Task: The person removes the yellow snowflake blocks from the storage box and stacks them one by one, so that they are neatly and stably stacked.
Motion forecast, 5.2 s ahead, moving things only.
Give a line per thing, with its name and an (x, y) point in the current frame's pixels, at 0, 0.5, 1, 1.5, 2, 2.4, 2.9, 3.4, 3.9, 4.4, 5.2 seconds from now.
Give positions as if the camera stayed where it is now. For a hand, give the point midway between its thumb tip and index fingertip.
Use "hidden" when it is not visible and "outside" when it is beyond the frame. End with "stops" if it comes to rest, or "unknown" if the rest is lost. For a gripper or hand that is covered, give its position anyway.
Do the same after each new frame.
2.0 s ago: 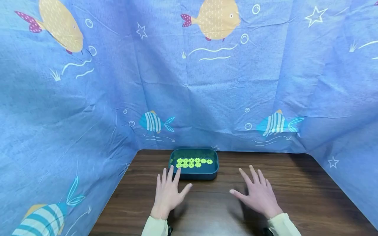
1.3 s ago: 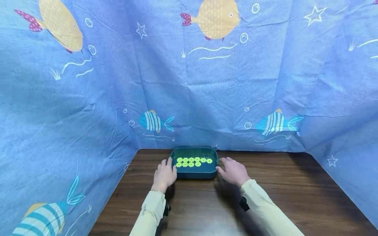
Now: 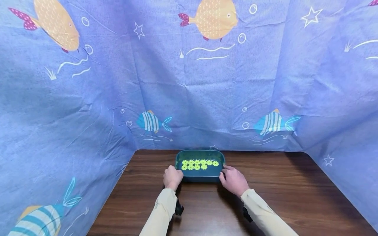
yellow snowflake block: (204, 167) (204, 167) (204, 167) (202, 165) (204, 166) (204, 165) (205, 166) (206, 168) (202, 165) (231, 154) (250, 176)
right hand: (222, 174) (222, 175) (208, 169) (202, 171) (204, 173) (208, 172) (207, 171) (209, 172) (205, 167) (235, 156) (255, 177)

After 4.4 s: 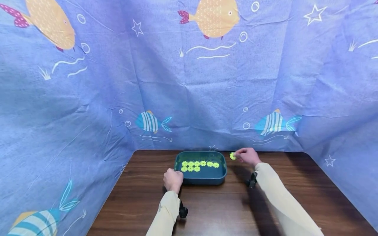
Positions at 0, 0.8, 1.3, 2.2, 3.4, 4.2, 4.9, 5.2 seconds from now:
yellow snowflake block: (233, 156) (250, 178) (250, 177) hidden (250, 178) stops
yellow snowflake block: (197, 169) (197, 169) (197, 169) (197, 169) (196, 169) (205, 171) stops
right hand: (236, 157) (255, 178) (253, 180) unknown

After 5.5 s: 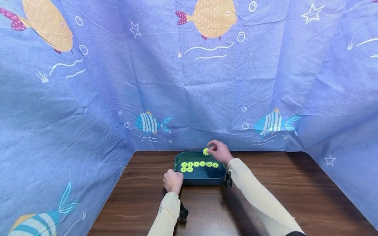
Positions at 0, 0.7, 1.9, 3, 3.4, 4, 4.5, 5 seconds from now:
yellow snowflake block: (206, 151) (245, 160) (249, 177) stops
right hand: (208, 151) (247, 160) (254, 178) (251, 181) (251, 181) (248, 179) (222, 158) (208, 174)

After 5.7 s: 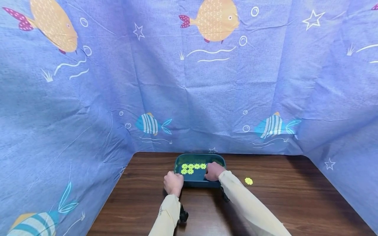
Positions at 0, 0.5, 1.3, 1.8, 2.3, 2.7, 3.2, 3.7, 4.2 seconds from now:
yellow snowflake block: (207, 171) (205, 175) (204, 170) (226, 155) (249, 175) (249, 180) stops
right hand: (208, 178) (209, 177) (206, 169) (228, 155) (252, 174) (253, 180) (252, 180) (248, 184) (249, 184)

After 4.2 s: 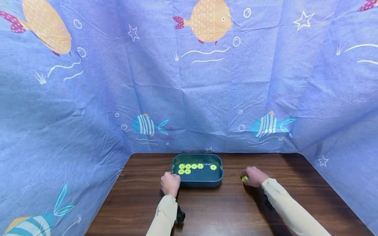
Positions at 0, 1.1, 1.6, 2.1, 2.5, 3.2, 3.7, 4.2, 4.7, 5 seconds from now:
yellow snowflake block: (213, 167) (213, 167) (213, 167) hidden hidden (207, 171) (209, 168) (210, 164) (239, 165) (247, 175)
right hand: (245, 182) (245, 182) (230, 166) (211, 170) (207, 176) (209, 175) (209, 177) (213, 165) (241, 165) (250, 176)

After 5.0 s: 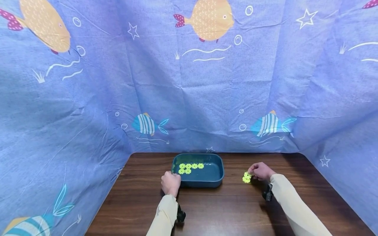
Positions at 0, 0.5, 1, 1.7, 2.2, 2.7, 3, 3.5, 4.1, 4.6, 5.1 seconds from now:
right hand: (251, 175) (251, 179) (251, 180) (251, 181) (251, 181) (250, 179) (250, 178) (236, 161) (202, 172) (205, 177) (207, 175)

